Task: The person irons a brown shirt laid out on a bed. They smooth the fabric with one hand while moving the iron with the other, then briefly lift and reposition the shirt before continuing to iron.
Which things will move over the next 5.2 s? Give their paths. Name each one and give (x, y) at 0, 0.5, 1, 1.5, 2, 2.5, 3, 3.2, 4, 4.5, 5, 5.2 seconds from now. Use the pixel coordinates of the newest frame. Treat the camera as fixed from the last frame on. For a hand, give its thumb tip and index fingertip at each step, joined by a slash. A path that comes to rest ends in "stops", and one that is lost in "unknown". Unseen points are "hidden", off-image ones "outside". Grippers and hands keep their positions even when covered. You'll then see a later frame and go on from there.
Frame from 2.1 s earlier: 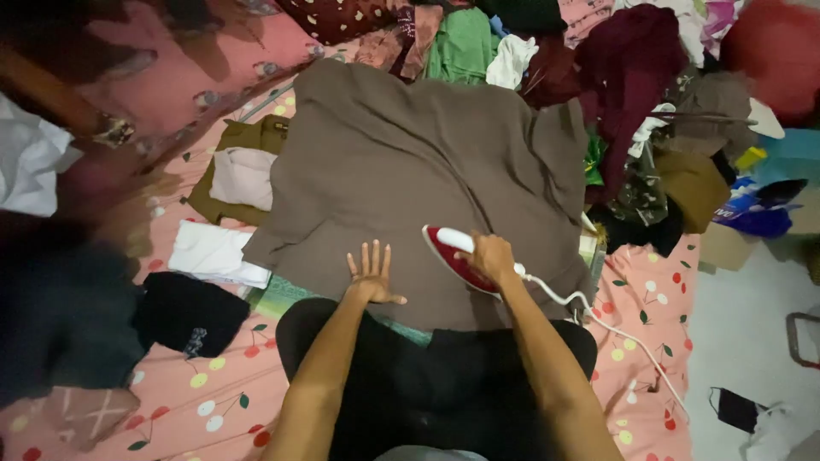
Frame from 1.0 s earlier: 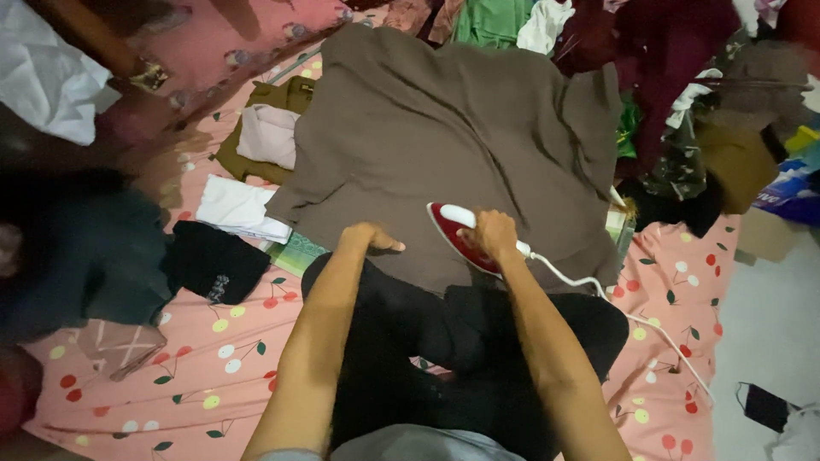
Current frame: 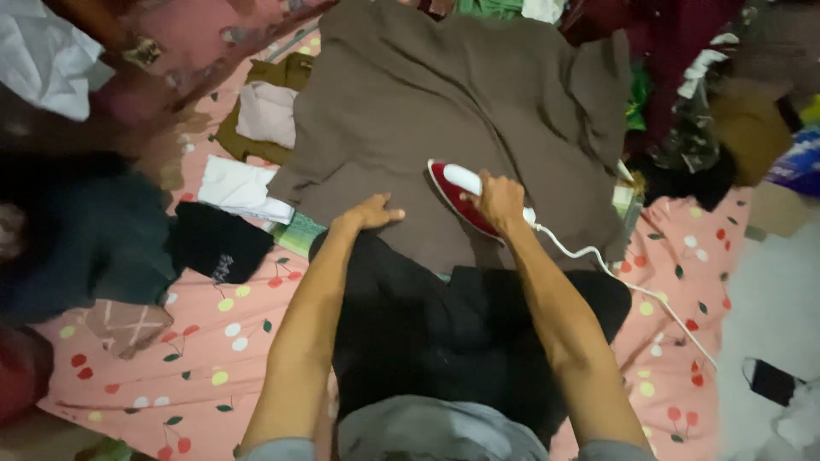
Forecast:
red and white iron: (470, 199) (555, 147) (613, 134) (511, 205) (573, 208) (585, 222) (518, 220) (498, 235) (515, 224) (509, 225) (497, 226) (499, 225)
left hand: (405, 214)/(386, 197) (444, 179)/(428, 146) (457, 193)/(445, 166) (430, 234)/(422, 195) (525, 277)/(539, 262) (568, 303)/(584, 296) (440, 242)/(417, 190) (433, 245)/(412, 187) (419, 241)/(400, 177) stops
right hand: (469, 197)/(483, 183) (533, 143)/(578, 124) (597, 129)/(648, 112) (507, 204)/(524, 189) (569, 209)/(592, 195) (580, 221)/(602, 208) (518, 222)/(530, 206) (495, 235)/(506, 223) (510, 216)/(529, 209) (499, 219)/(521, 210) (486, 224)/(503, 211) (488, 221)/(507, 209)

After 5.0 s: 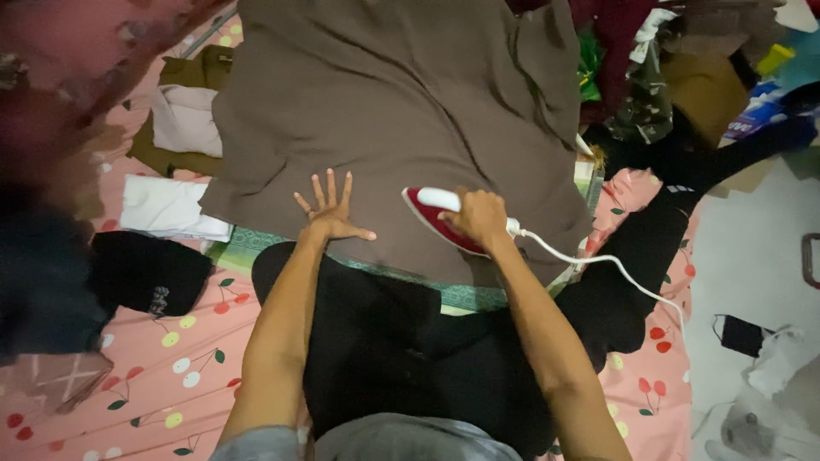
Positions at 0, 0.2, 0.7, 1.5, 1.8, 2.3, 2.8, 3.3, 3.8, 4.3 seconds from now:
red and white iron: (454, 218) (455, 217) (470, 205) (621, 192) (628, 188) (631, 185) stops
left hand: (377, 241)/(347, 174) (376, 240)/(347, 175) (376, 238)/(348, 179) (376, 233)/(349, 181) (384, 233)/(365, 193) (402, 236)/(399, 221) (400, 255)/(398, 237) (402, 278)/(401, 267) (403, 258)/(399, 255) (413, 256)/(405, 270)
right hand: (442, 217)/(459, 201) (444, 213)/(462, 198) (463, 199)/(489, 191) (591, 208)/(633, 213) (597, 205)/(639, 209) (601, 206)/(622, 212) (591, 200)/(606, 194) (435, 269)/(444, 253) (427, 280)/(432, 259) (434, 253)/(439, 250)

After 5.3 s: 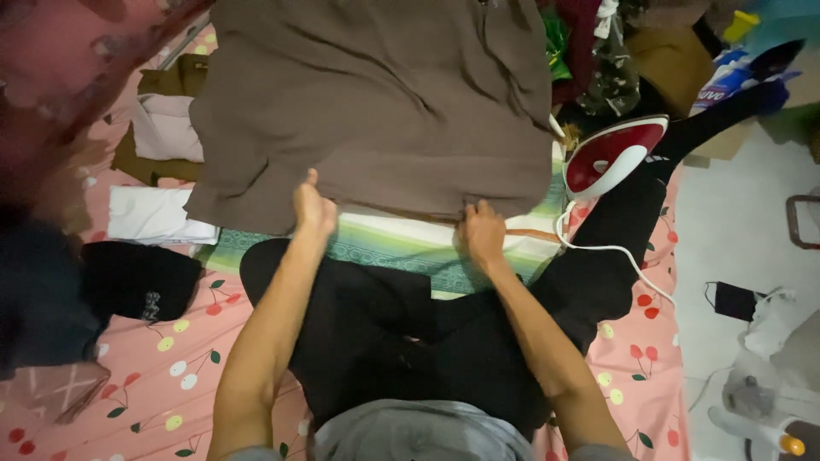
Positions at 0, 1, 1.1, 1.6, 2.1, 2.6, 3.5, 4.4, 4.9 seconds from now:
brown shirt: (374, 109) (363, 105) (363, 106) (367, 112) (365, 119) (353, 150) (433, 4) (361, 169) (363, 177)
left hand: (311, 166)/(306, 182) (200, 135)/(237, 133) (240, 138)/(267, 151) (270, 167)/(281, 162) (268, 158)/(274, 152) (175, 126)/(187, 119) unknown
right hand: (463, 225)/(468, 212) (481, 216)/(458, 201) (493, 201)/(480, 179) (499, 211)/(480, 186) (497, 227)/(501, 222) (559, 235)/(530, 207) (784, 38)/(766, 51) (510, 275)/(500, 268) (475, 294)/(486, 289)

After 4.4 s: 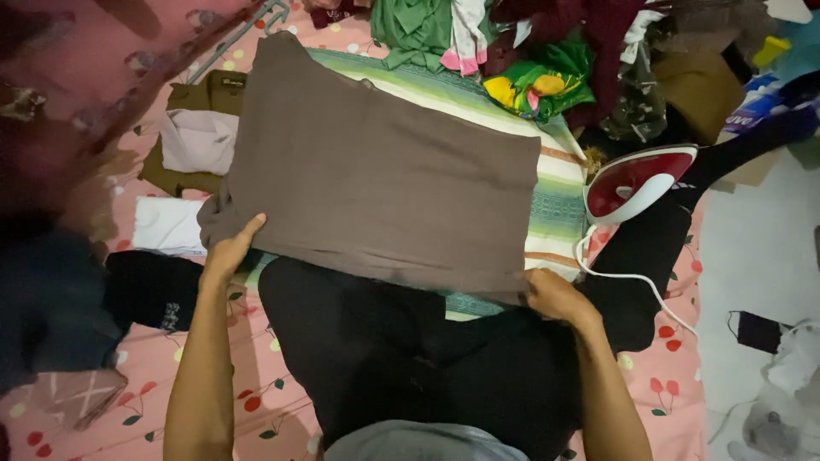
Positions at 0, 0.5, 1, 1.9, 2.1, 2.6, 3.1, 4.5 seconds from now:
red and white iron: (635, 183) (635, 183) (635, 183) (635, 183) (635, 183) (635, 183) (635, 183) (437, 202)
left hand: (269, 209)/(237, 240) (282, 246)/(250, 265) (330, 204)/(310, 200) (395, 184)/(382, 156) (390, 144)/(389, 120) (391, 118)/(395, 106) (414, 112)/(418, 88) (366, 188)/(347, 165)
right hand: (524, 297)/(514, 289) (488, 313)/(499, 309) (507, 232)/(519, 225) (544, 178)/(545, 176) (535, 172)/(538, 169) (524, 164)/(526, 159) (531, 170)/(553, 149) (425, 200)/(447, 191)

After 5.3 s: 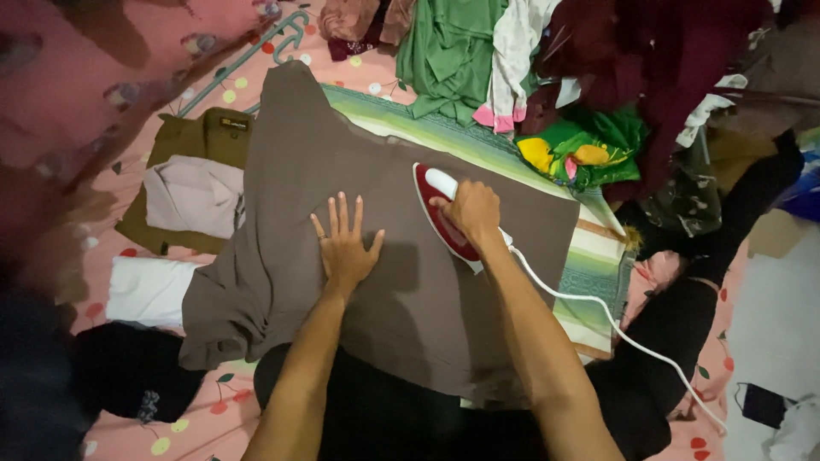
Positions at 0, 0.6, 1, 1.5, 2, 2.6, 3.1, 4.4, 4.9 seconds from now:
red and white iron: (452, 213) (464, 217) (469, 216) (473, 207) (471, 210) (476, 221) (474, 241) (420, 263) (418, 250)
left hand: (382, 232)/(359, 198) (377, 229)/(357, 198) (377, 230)/(357, 198) (378, 230)/(357, 199) (377, 231)/(357, 199) (377, 229)/(357, 199) (375, 236)/(354, 207) (391, 324)/(336, 258) (389, 325)/(338, 257)
right hand: (432, 201)/(464, 198) (447, 209)/(476, 206) (450, 203)/(481, 202) (454, 192)/(485, 195) (451, 200)/(483, 201) (458, 213)/(486, 206) (452, 242)/(476, 228) (404, 271)/(423, 253) (401, 258)/(416, 242)

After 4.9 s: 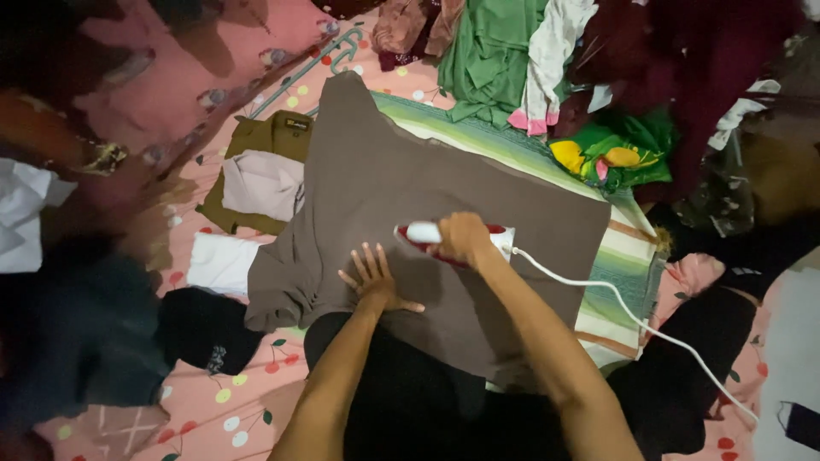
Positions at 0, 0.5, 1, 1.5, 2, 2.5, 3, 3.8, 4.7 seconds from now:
red and white iron: (451, 242) (467, 212) (468, 233) (483, 255) (496, 277) (518, 273) (529, 268) (507, 233) (521, 258)
right hand: (435, 248)/(449, 235) (450, 203)/(479, 200) (447, 230)/(477, 224) (466, 255)/(492, 249) (477, 278)/(508, 270) (497, 266)/(530, 266) (508, 257)/(543, 261) (489, 222)/(523, 222) (502, 252)/(534, 248)

